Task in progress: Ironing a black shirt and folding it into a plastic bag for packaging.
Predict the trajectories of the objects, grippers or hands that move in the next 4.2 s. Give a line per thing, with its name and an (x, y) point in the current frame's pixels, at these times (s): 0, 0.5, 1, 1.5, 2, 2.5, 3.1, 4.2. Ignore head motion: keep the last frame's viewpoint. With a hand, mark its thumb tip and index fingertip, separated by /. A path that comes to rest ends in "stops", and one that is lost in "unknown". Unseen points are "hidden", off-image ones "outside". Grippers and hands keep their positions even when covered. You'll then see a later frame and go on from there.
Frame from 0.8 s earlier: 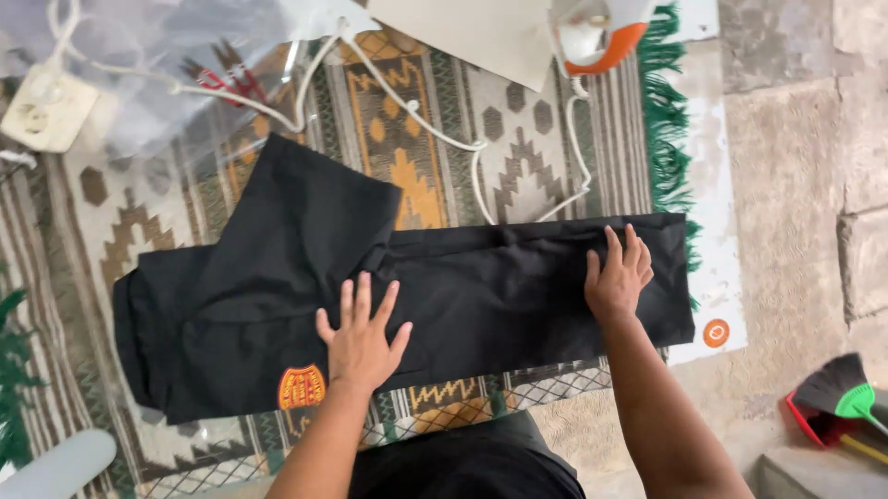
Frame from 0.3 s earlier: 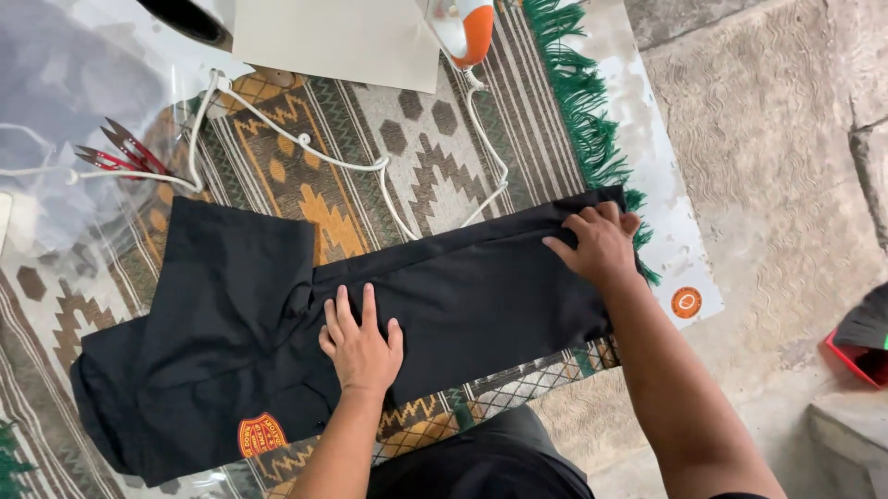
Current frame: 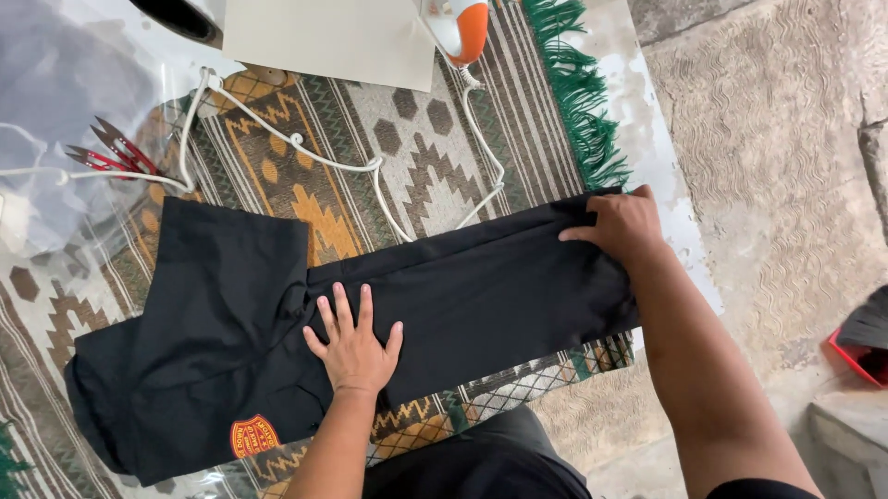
black shirt with orange badge: (361, 330) (363, 330) (370, 330) (364, 337) (366, 341) (316, 367) (325, 360) (348, 346)
left hand: (397, 322)/(366, 286) (398, 324)/(365, 285) (412, 340)/(389, 304) (409, 354)/(389, 314) (288, 402)/(257, 372) (191, 364)/(169, 344) (212, 397)/(210, 398) (240, 401)/(234, 380)
right hand: (560, 234)/(595, 216) (621, 273)/(630, 277) (528, 331)/(532, 302) (604, 310)/(635, 283) (339, 248)/(355, 221) (260, 288)/(260, 273) (369, 294)/(365, 268) (369, 318)/(407, 279)

